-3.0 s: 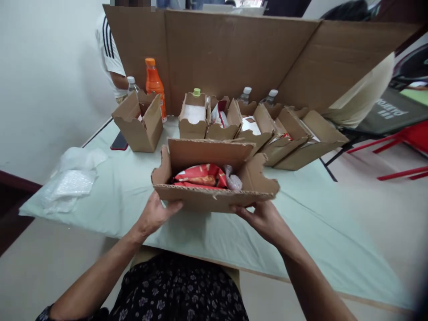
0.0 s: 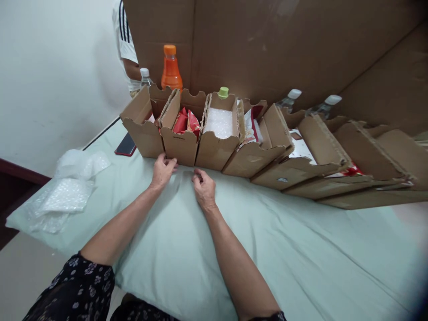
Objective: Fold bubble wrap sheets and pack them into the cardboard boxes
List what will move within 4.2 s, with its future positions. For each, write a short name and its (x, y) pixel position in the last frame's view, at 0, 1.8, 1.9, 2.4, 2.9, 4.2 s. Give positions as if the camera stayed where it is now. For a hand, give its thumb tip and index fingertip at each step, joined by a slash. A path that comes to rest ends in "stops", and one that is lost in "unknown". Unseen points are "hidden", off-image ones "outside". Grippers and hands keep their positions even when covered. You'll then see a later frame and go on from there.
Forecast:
cardboard box with red and pink snack packs: (145, 120) (176, 199) (193, 201) (242, 182) (242, 181) (234, 195)
bubble wrap sheet: (66, 196) (66, 196) (66, 196) (66, 196) (65, 195) (205, 302)
left hand: (176, 159)/(170, 154) (127, 192)/(146, 189) (139, 191)/(158, 185) (156, 191)/(159, 185) (82, 204)/(88, 204) outside

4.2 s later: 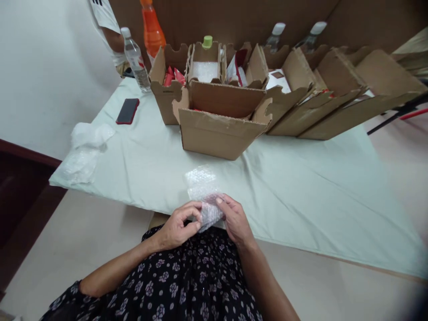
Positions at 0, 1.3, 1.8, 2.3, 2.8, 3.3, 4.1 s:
bubble wrap sheet: (205, 196) (203, 204) (211, 189) (212, 191) (208, 189) (204, 190) (208, 192)
left hand: (199, 224)/(199, 226) (179, 193)/(177, 183) (168, 180)/(168, 177) (180, 176)/(181, 163) (192, 178)/(199, 166) (183, 181)/(180, 164) (178, 212)/(186, 191)
right hand: (214, 199)/(208, 198) (231, 188)/(223, 190) (243, 178)/(244, 168) (247, 178)/(249, 163) (233, 183)/(232, 166) (233, 188)/(242, 175) (252, 217)/(242, 207)

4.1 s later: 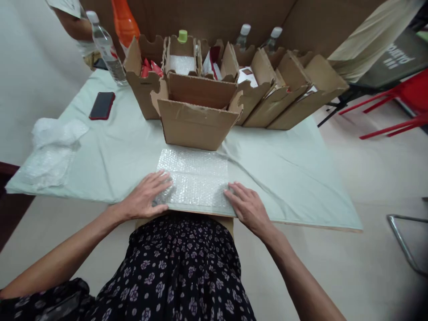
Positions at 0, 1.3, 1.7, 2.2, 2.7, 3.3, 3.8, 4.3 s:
bubble wrap sheet: (194, 181) (203, 175) (200, 178) (185, 187) (175, 175) (176, 175) (176, 176) (175, 180)
left hand: (166, 203)/(172, 182) (168, 169)/(164, 163) (164, 168)/(163, 169) (172, 164)/(177, 158) (168, 191)/(167, 174) (164, 188)/(167, 174) (167, 188)/(171, 186) (168, 190)/(170, 187)
right hand: (234, 199)/(225, 192) (233, 179)/(238, 174) (225, 178)/(227, 177) (191, 213)/(190, 196) (187, 185)/(184, 180) (190, 196)/(180, 190) (184, 187)/(181, 183) (181, 189)/(178, 185)

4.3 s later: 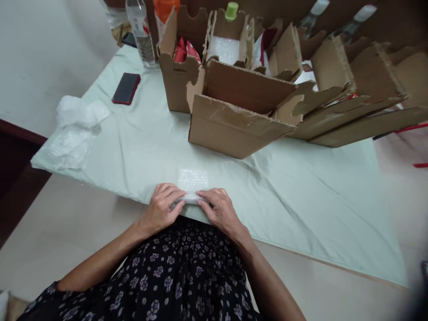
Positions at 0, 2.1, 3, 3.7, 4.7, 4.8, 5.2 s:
cardboard box with red and pink snack packs: (241, 111) (235, 119) (241, 117) (213, 156) (190, 136) (158, 131) (122, 110)
bubble wrap sheet: (193, 186) (251, 87) hidden hidden hidden hidden hidden
left hand: (184, 198)/(186, 194) (207, 131)/(220, 131) (204, 125)/(193, 100) (189, 170)/(182, 157) (174, 167)/(172, 159) (152, 160)/(147, 151) (147, 149)/(108, 132)
right hand: (198, 198)/(195, 193) (265, 82)/(260, 85) (321, 136)/(317, 136) (244, 176)/(246, 162) (217, 146)/(222, 121) (187, 130)/(192, 101) (153, 107)/(150, 76)

